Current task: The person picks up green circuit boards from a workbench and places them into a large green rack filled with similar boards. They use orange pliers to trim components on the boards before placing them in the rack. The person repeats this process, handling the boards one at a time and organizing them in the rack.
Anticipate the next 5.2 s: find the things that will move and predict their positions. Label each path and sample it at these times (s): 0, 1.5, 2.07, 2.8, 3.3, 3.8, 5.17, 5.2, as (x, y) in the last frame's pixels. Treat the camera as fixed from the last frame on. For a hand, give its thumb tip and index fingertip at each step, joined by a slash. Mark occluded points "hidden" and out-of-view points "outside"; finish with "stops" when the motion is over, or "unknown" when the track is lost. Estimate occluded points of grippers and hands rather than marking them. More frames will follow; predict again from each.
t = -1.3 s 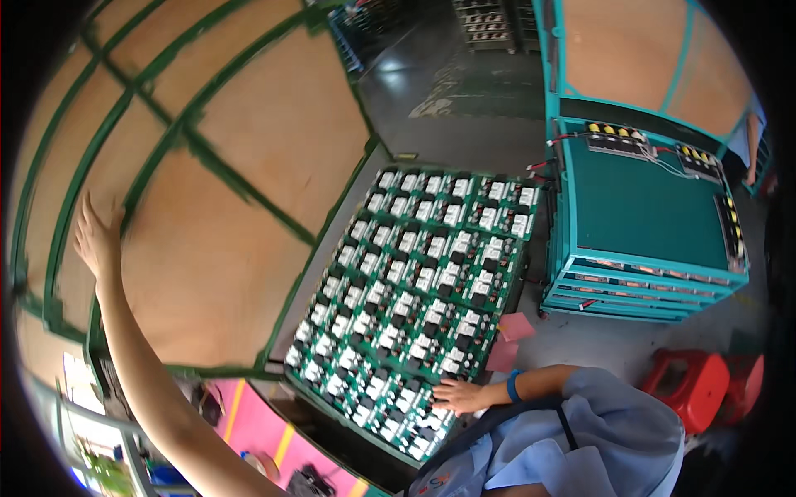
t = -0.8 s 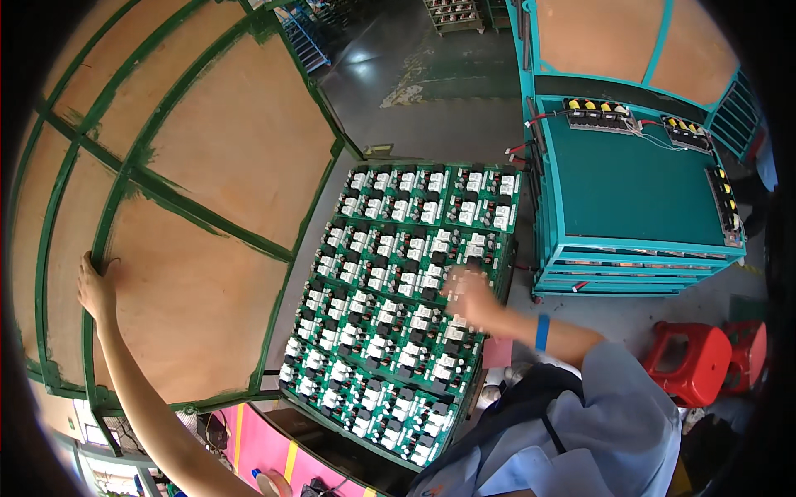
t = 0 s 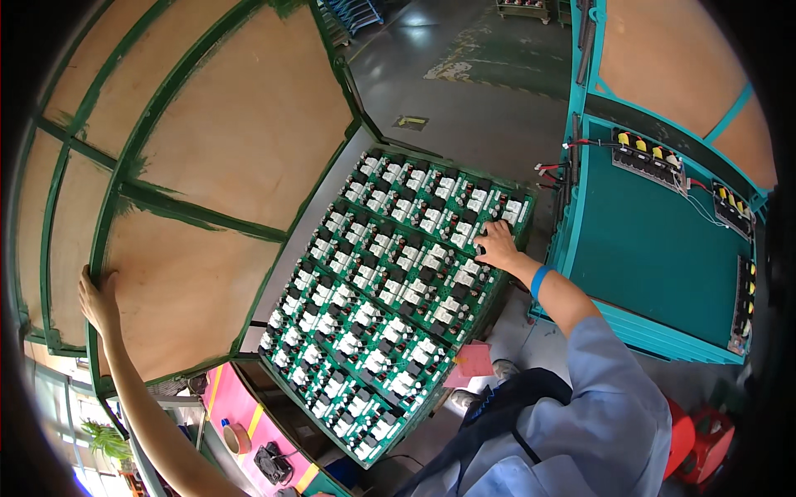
green hinged rack shelf with plywood underside: (199, 211) (209, 221) (200, 224) (206, 226) (218, 225) (276, 308) (364, 272) (364, 273)
left hand: (107, 274)/(84, 264) (125, 292)/(97, 285) (128, 306)/(97, 296) (129, 307)/(97, 299) (134, 304)/(101, 297) (266, 398)/(245, 361) (345, 432)/(334, 395) (345, 431)/(335, 394)
right hand: (479, 260)/(476, 242) (479, 257)/(476, 240) (431, 231)/(430, 211) (428, 235)/(431, 222) (390, 267)/(389, 249) (434, 325)/(416, 315) (483, 255)/(485, 231) (483, 254)/(485, 230)

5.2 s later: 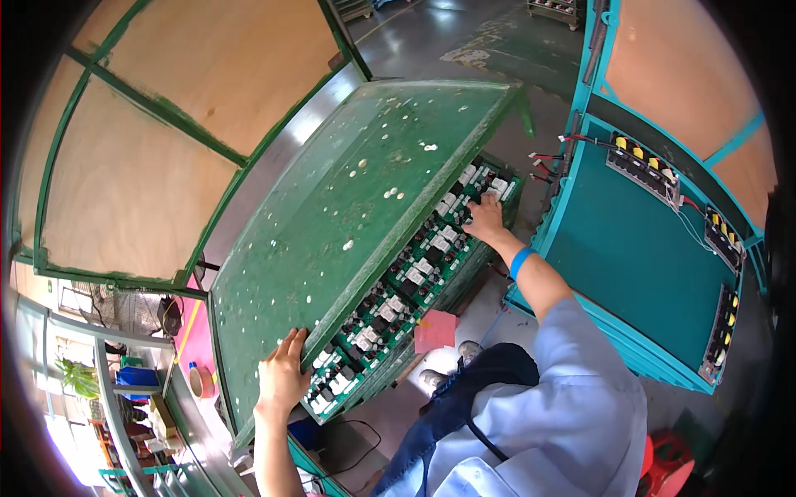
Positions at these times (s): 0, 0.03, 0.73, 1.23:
green hinged rack shelf with plywood underside: (348, 217) (349, 218) (299, 291) (292, 338)
left hand: (306, 371)/(301, 331) (306, 371)/(302, 330) (378, 343)/(371, 318) (377, 318)/(368, 313)
right hand: (465, 228)/(471, 206) (466, 227)/(471, 205) (455, 276)/(449, 270) (357, 346)/(349, 344)

